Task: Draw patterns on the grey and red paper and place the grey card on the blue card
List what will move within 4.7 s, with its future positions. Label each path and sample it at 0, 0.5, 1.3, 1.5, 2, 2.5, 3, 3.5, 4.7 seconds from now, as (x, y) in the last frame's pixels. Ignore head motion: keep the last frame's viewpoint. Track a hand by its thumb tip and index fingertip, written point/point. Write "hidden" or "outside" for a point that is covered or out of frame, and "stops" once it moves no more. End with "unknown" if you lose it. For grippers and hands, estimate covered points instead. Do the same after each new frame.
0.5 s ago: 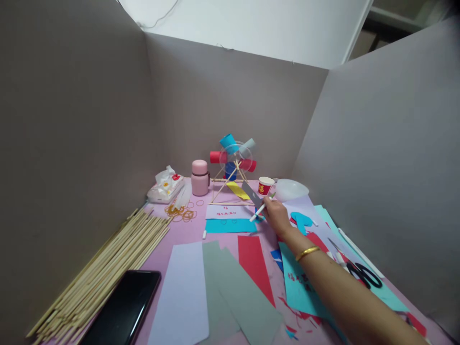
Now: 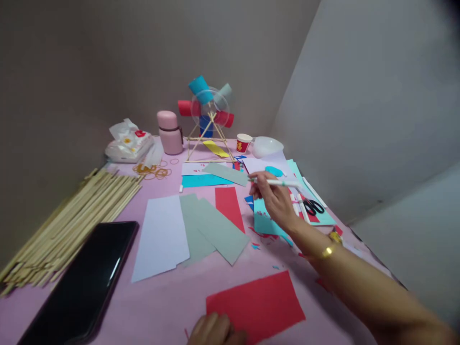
white marker with green tip: (275, 182) (290, 315) (293, 303) (315, 267) (320, 291) outside outside outside outside
large red paper rectangle: (256, 307) (256, 307) (256, 307) (261, 307) (271, 309) (263, 316) (256, 323) stops
right hand: (258, 180)/(248, 183) (257, 304)/(262, 316) (261, 289)/(265, 295) (285, 258)/(288, 263) (288, 270)/(291, 276) (291, 326)/(295, 334) (260, 336)/(261, 344) (257, 328)/(259, 341) (261, 330)/outside

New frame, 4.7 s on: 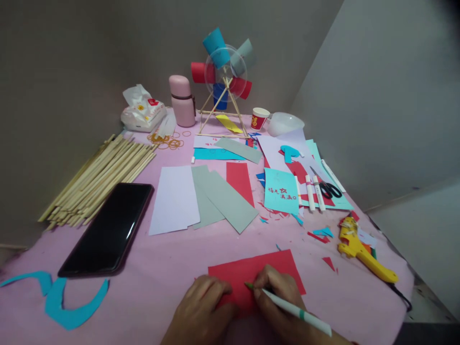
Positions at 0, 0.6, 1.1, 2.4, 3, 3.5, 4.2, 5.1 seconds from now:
right hand: (261, 286)/(262, 299) (260, 287)/(261, 299) (260, 286)/(261, 298) (258, 286)/(255, 299) (259, 283)/(257, 295) (254, 284)/(251, 295) (268, 286)/(267, 299) (267, 288)/(264, 301)

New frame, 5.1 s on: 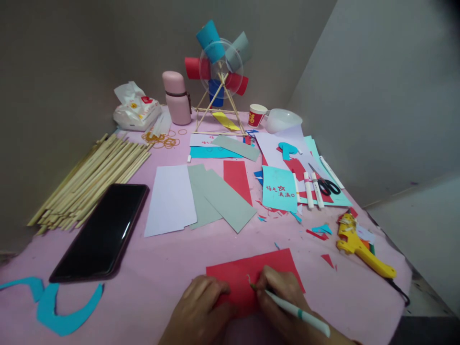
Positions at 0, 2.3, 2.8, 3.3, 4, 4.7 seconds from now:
white marker with green tip: (289, 307) (356, 293) (358, 290) (378, 293) (289, 279) (288, 277)
left hand: (225, 307)/(231, 313) (218, 307)/(229, 300) unknown
right hand: (265, 288)/(262, 301) (316, 259)/(319, 265) (323, 261)/(326, 265) (344, 258)/(344, 263) (258, 266)/(262, 271) (259, 262)/(263, 268)

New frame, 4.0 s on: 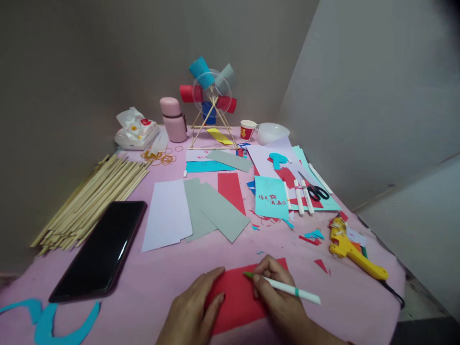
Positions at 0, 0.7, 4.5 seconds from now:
white marker with green tip: (282, 287) (281, 284) (273, 311)
left hand: (217, 291)/(223, 269) (212, 306)/(226, 290) unknown
right hand: (253, 275)/(257, 280) (254, 270)/(258, 277) (249, 286)/(245, 298)

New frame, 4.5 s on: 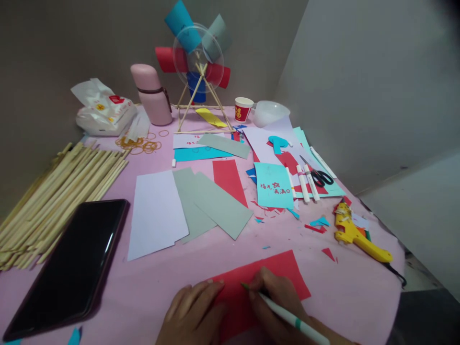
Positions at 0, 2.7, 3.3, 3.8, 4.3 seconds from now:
white marker with green tip: (285, 314) (284, 312) (291, 324) (294, 324) (301, 315)
right hand: (256, 288)/(253, 301) (258, 284)/(257, 295) (265, 303)/(258, 314) (268, 306)/(253, 311) (272, 300)/(266, 309)

